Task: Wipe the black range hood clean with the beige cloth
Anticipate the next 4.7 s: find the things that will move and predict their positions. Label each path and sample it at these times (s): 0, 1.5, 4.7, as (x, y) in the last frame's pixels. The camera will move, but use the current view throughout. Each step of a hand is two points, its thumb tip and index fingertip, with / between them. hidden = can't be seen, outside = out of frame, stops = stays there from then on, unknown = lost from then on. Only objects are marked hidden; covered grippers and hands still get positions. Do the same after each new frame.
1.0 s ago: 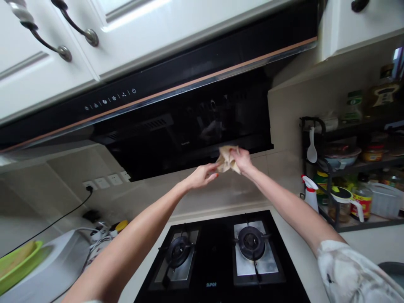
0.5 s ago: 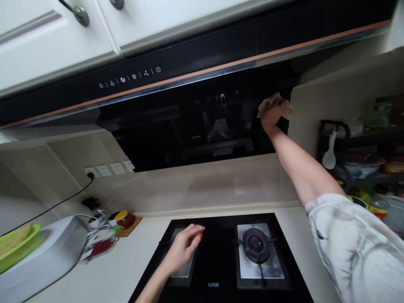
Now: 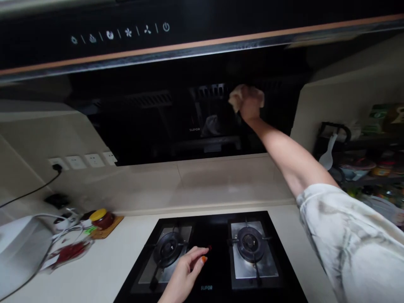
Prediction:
beige cloth: (245, 97) (221, 113) hidden
left hand: (206, 257)/(212, 253) (176, 169)/(168, 152) (173, 168)/(160, 154)
right hand: (237, 96)/(241, 92) (212, 116)/(214, 110) unknown

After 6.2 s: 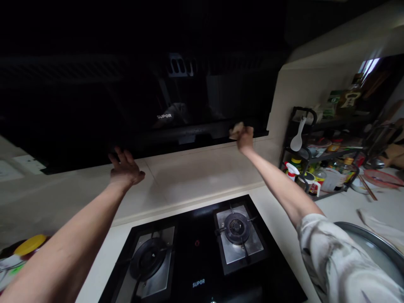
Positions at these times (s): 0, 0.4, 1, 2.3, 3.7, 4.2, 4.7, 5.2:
beige cloth: hidden hidden hidden (183, 134) (213, 131) (183, 119) (189, 121) (146, 103)
left hand: (143, 169)/(124, 151) (144, 171)/(123, 151) (142, 169)/(122, 150) (148, 172)/(132, 149) (151, 172)/(136, 148) (150, 173)/(138, 149) stops

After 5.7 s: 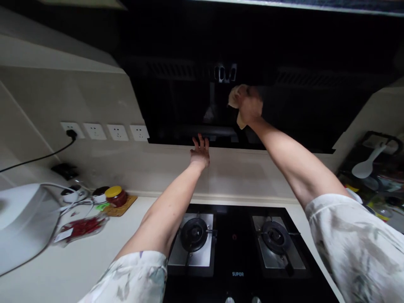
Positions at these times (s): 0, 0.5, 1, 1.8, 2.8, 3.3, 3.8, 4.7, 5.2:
beige cloth: (242, 102) (249, 91) (247, 89) (244, 86) (221, 78) (311, 97) (248, 83) (300, 93) (325, 98)
right hand: (238, 96)/(239, 92) (247, 84)/(242, 79) unknown

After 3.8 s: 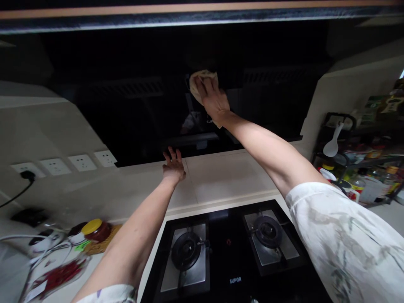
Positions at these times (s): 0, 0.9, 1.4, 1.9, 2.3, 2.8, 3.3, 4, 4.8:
beige cloth: (203, 88) (257, 89) (282, 90) (275, 93) (269, 95) (271, 92) (279, 93) (286, 91) (247, 89)

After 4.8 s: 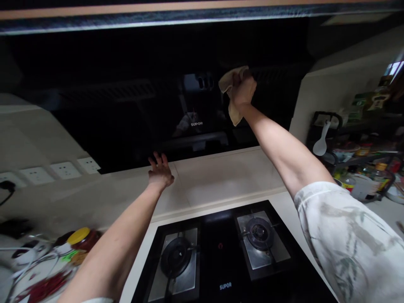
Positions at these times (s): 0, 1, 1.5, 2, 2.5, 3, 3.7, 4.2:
beige cloth: (232, 91) (213, 102) (207, 99) (212, 100) (222, 94) (225, 93) (231, 129) (212, 135)
right hand: (236, 78)/(236, 81) (212, 87)/(212, 90) (207, 86)/(209, 88) (212, 85)/(215, 88) (222, 79)/(224, 81) (225, 83)/(223, 83) (227, 125)/(224, 123) (211, 128)/(209, 126)

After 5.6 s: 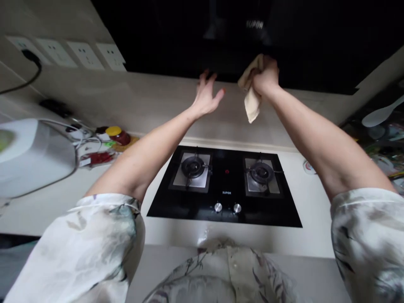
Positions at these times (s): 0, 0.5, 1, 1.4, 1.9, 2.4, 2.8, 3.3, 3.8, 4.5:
beige cloth: (252, 84) (212, 127) (189, 186) (174, 224) (203, 221) (263, 208) (293, 195) (240, 209) (186, 212) (156, 196)
left hand: (223, 94)/(215, 75) (210, 122)/(209, 123) unknown
right hand: (253, 68)/(251, 65) (228, 122)/(228, 123) (257, 161)/(255, 161) (277, 198)/(275, 196) (292, 242)/(289, 237) (335, 247)/(325, 240) (345, 256)/(335, 253) (298, 219)/(291, 216) (259, 218)/(254, 216) (238, 210)/(239, 209)

